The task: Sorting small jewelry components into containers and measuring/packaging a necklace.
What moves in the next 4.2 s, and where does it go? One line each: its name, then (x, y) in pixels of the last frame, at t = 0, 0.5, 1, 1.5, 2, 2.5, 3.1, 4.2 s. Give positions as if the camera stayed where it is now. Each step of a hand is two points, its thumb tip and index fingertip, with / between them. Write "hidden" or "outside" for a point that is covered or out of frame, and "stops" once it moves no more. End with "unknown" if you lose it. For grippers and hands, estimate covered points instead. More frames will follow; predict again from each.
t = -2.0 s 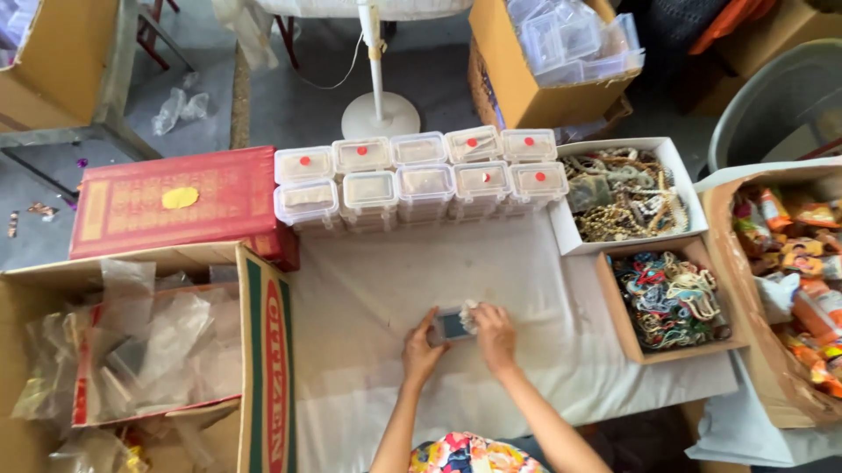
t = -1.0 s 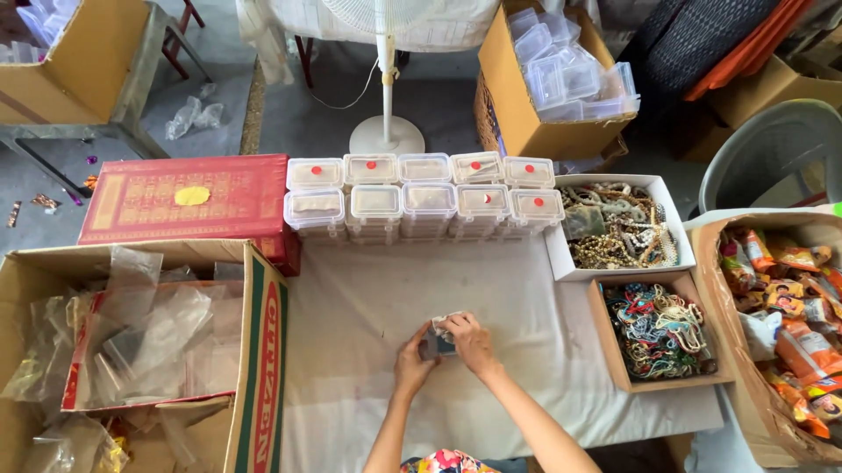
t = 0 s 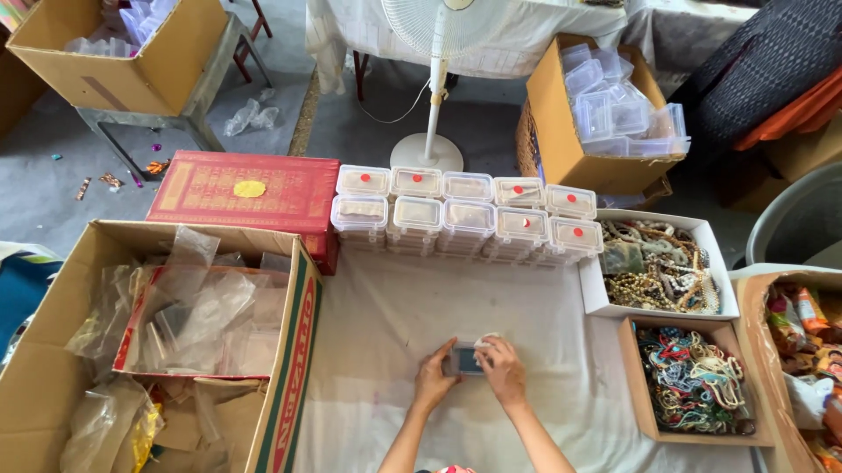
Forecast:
small white wiping cloth: (484, 346) (486, 353) (469, 363) (452, 356) (449, 356) (454, 350) (474, 365) (462, 345)
left hand: (465, 380)/(453, 337) (459, 377)/(447, 333) (458, 378)/(445, 337) (454, 377)/(448, 338) (449, 370)/(444, 338) (458, 375)/(449, 337) stops
right hand: (478, 354)/(479, 348) (480, 359)/(479, 342) (464, 374)/(464, 362) (459, 367)/(452, 357) (451, 366)/(446, 340) (461, 375)/(449, 351) (479, 378)/(462, 361) (470, 360)/(456, 340)

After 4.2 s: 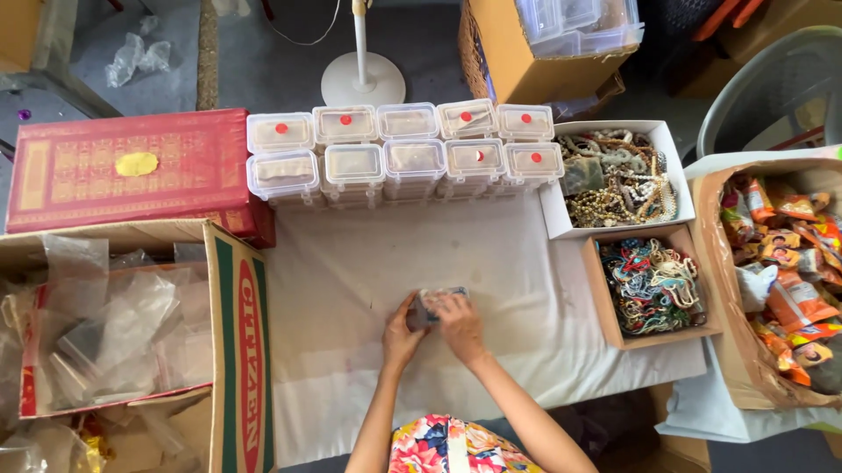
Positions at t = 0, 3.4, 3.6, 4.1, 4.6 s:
small clear plastic box with blue contents: (442, 305) (276, 167) stops
small white wiping cloth: (433, 302) (491, 323) (458, 334) (396, 376) (389, 382)
left hand: (432, 328)/(414, 291) (391, 338)/(390, 309) (422, 378)/(408, 348) (407, 344)/(410, 345) (416, 408)/(407, 392)
right hand: (443, 316)/(426, 298) (497, 337)/(493, 319) (461, 344)/(463, 327) (554, 412)/(557, 396) outside/(829, 463)

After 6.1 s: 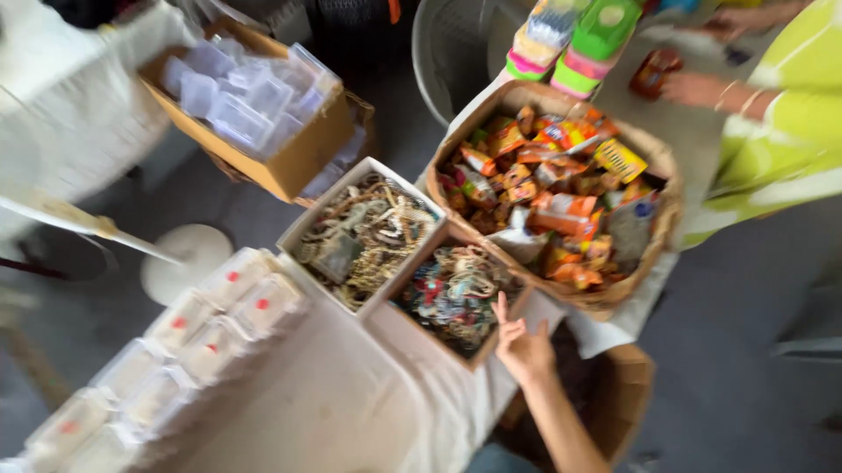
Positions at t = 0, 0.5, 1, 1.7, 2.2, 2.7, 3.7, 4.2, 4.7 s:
cream bead necklace: hidden hidden (472, 304) (462, 306) (461, 260) (459, 303) hidden hidden hidden
pale pink bead necklace: hidden hidden hidden hidden hidden hidden hidden (453, 314) (444, 291)
right hand: (542, 304)/(497, 294) (421, 302)/(438, 289) (489, 299)/(488, 296) (468, 292)/(468, 289) (480, 232)/(483, 228) (474, 312)/(479, 307) (478, 310)/(483, 302) (465, 291)/(468, 290) (462, 255)/(467, 248)

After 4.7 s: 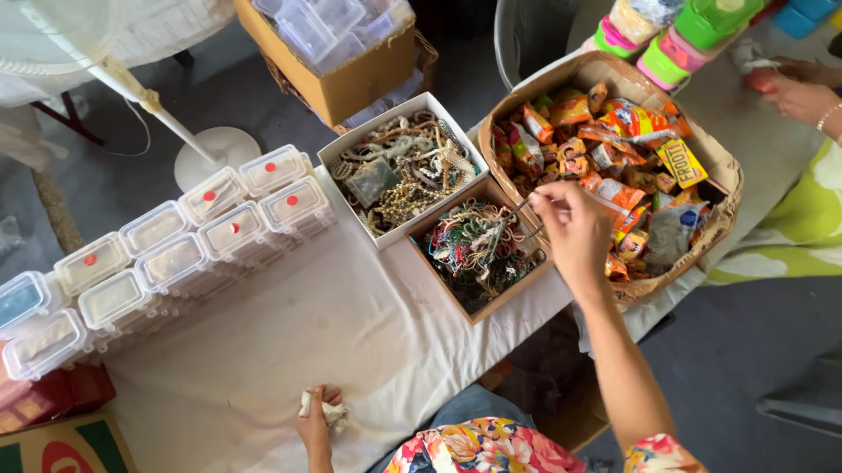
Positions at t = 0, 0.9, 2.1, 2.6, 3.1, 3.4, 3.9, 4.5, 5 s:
pale pink bead necklace: (507, 226) (533, 199) (478, 257) (471, 194) (478, 218) (466, 200) (494, 177) (469, 233) (464, 224)
right hand: (536, 195)/(542, 189) (785, 46)/(751, 74) (492, 246)/(494, 247) (546, 171)/(542, 169) (557, 164)/(549, 163) (559, 137)/(553, 138) (584, 98)/(581, 101) (490, 242)/(488, 242) (490, 251)/(489, 241)

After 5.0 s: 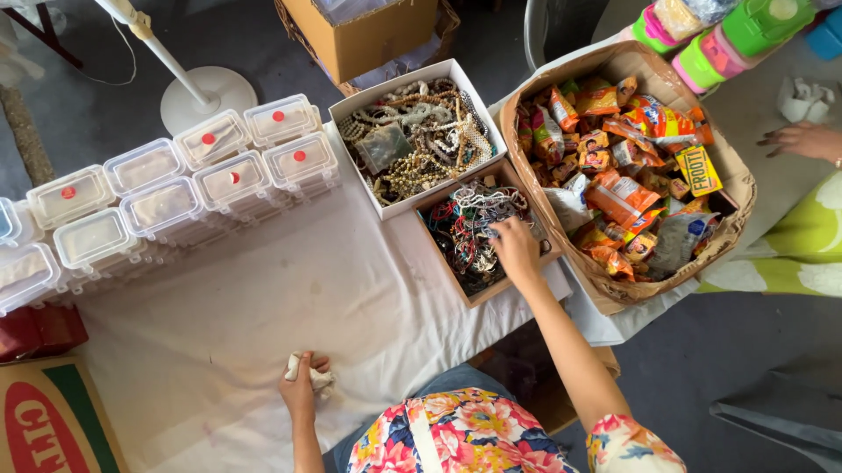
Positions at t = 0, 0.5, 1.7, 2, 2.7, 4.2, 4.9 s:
cream bead necklace: hidden hidden (497, 247) (485, 255) (478, 244) (478, 237) (486, 228)
blue-grey bead necklace: (489, 233) (557, 194) (499, 201) (499, 201) (499, 201) (499, 201) hidden
right hand: (492, 237)/(493, 228) (595, 176)/(599, 156) (518, 243)/(509, 246) (488, 232)/(491, 224) (491, 225)/(493, 220) (501, 224)/(504, 224) (488, 213)/(487, 196)

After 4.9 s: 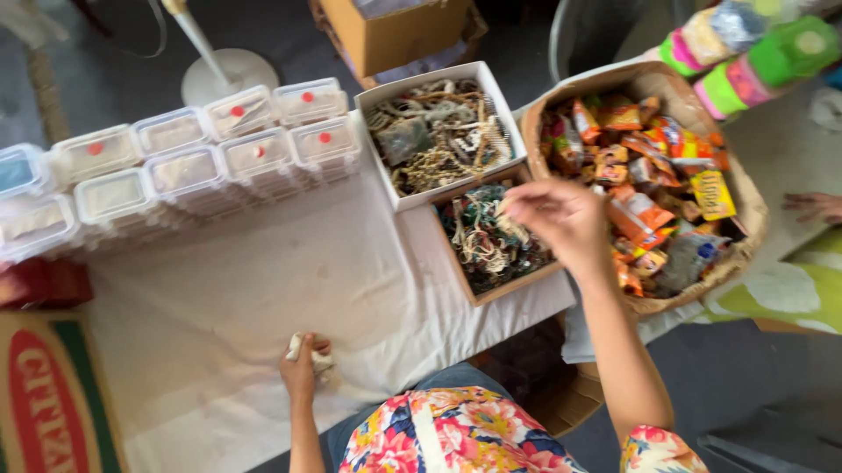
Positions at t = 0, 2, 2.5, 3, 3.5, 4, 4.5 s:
small white wiping cloth: (311, 353) (258, 352) (260, 353) (258, 351) (305, 334) (359, 347) (288, 340)
cream bead necklace: (507, 226) (317, 282) (317, 282) (317, 282) (317, 282) (313, 283) (285, 322)
left hand: (309, 335)/(315, 337) (265, 355)/(249, 346) (266, 353)/(253, 345) (263, 352)/(249, 343) (309, 355)/(292, 326) (277, 317)/(269, 301) (268, 341)/(263, 332)

